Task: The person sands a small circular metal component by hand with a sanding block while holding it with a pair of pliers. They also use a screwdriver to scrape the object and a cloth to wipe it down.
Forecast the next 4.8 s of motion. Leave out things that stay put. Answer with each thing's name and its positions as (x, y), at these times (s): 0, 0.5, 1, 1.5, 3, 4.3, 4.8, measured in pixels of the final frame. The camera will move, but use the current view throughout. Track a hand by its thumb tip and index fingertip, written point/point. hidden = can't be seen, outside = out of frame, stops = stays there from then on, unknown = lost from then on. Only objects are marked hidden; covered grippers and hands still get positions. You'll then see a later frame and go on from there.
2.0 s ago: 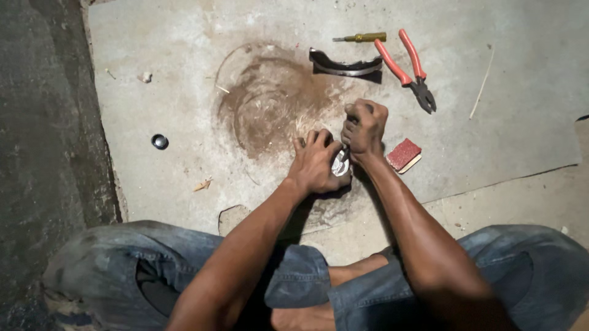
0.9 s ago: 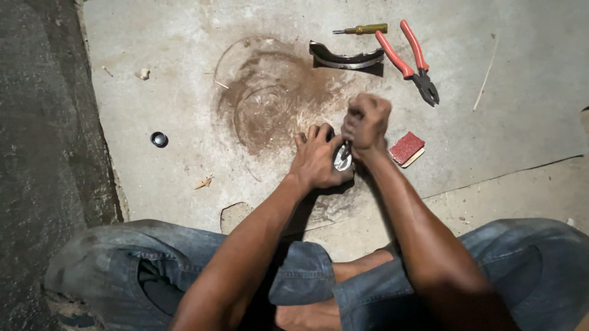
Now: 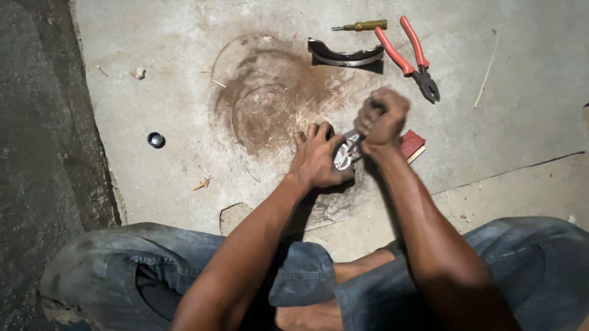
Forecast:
black-handled screwdriver: (364, 131) (357, 138) (358, 131) (364, 129) (392, 124) (356, 134) (353, 138)
left hand: (350, 176)/(344, 136) (350, 174)/(345, 136) (350, 177)/(343, 137) (350, 174)/(347, 134) (342, 186)/(326, 146) (346, 182)/(339, 146) (347, 180)/(339, 147)
right hand: (379, 97)/(376, 107) (373, 96)/(373, 110) (367, 99)/(373, 111) (374, 94)/(379, 108) (417, 86)/(400, 100) (378, 90)/(368, 113) (369, 90)/(367, 111)

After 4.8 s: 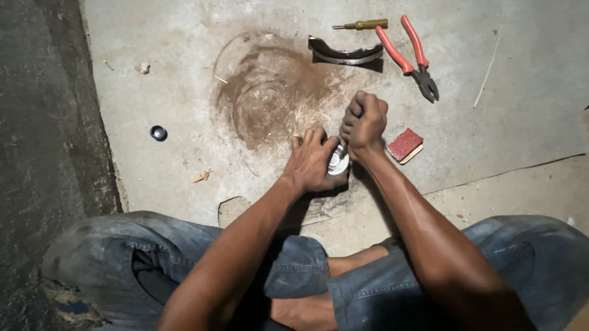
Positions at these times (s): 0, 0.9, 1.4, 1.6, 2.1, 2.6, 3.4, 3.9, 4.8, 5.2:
black-handled screwdriver: (349, 135) (344, 138) (350, 133) (349, 140) (360, 127) (348, 141) (351, 140) (354, 138) (365, 130) (352, 140)
right hand: (365, 88)/(362, 109) (358, 91)/(359, 113) (368, 89)/(364, 109) (368, 91)/(367, 110) (371, 89)/(370, 110) (363, 95)/(361, 113) (370, 92)/(369, 112) (374, 93)/(371, 114) (384, 89)/(379, 108) (380, 91)/(377, 111)

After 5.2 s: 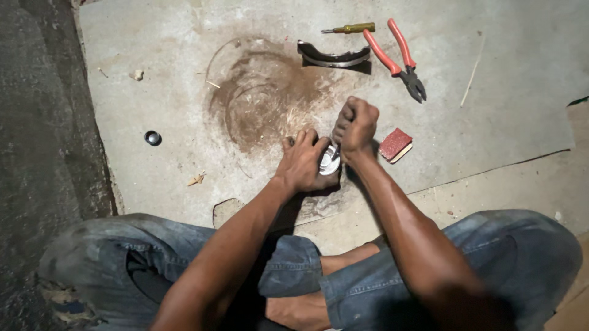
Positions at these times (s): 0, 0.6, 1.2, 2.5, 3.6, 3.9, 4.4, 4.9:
black-handled screwdriver: (340, 138) (340, 144) (374, 119) (349, 126) (353, 131) (349, 131) (351, 135) (342, 148)
left hand: (336, 179)/(329, 142) (336, 178)/(328, 140) (348, 179)/(318, 132) (337, 176)/(328, 135) stops
right hand: (364, 89)/(363, 109) (366, 95)/(364, 113) (399, 89)/(387, 99) (368, 83)/(365, 105) (367, 89)/(369, 111) (367, 91)/(368, 110) (363, 94)/(366, 114) (355, 99)/(361, 119)

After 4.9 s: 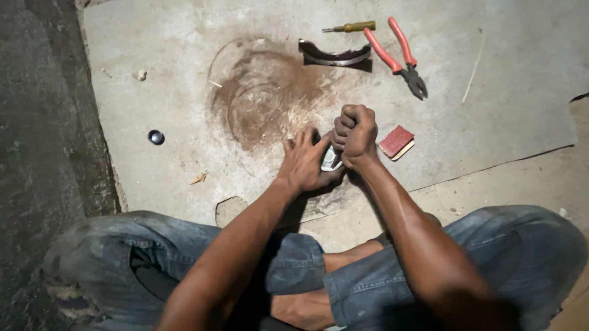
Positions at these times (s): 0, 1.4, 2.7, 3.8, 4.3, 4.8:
black-handled screwdriver: (343, 149) (354, 129) (350, 173) stops
right hand: (356, 100)/(362, 120) (357, 114)/(365, 110) (348, 186)/(343, 172) (350, 182)/(343, 168) (346, 184)/(340, 170) (345, 181)/(340, 169)

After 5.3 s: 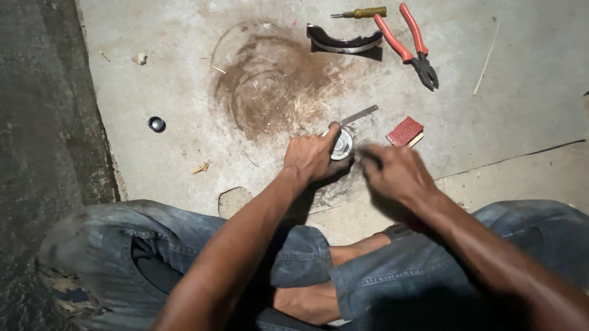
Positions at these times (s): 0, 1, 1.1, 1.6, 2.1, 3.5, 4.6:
left hand: (349, 163)/(334, 126) (348, 162)/(334, 127) (349, 161)/(333, 125) (347, 161)/(332, 127) (349, 163)/(334, 127) (347, 163)/(332, 128) (352, 167)/(321, 124)
right hand: (360, 157)/(355, 144) (362, 160)/(354, 147) (367, 162)/(359, 150) (366, 167)/(360, 155) (365, 165)/(359, 151) (365, 166)/(357, 152) (363, 163)/(361, 147)

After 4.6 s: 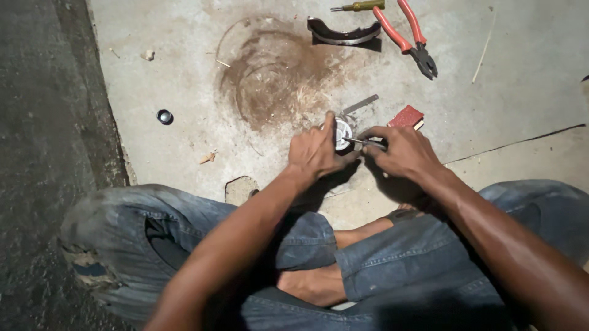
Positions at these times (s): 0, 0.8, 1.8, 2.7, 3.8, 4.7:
left hand: (355, 155)/(324, 114) (345, 152)/(340, 118) (344, 155)/(340, 120) (344, 155)/(337, 120) stops
right hand: (365, 149)/(364, 134) (361, 145)/(360, 138) (362, 143)/(361, 137) (358, 139)/(361, 134) (353, 144)/(358, 140) (352, 146)/(356, 140)

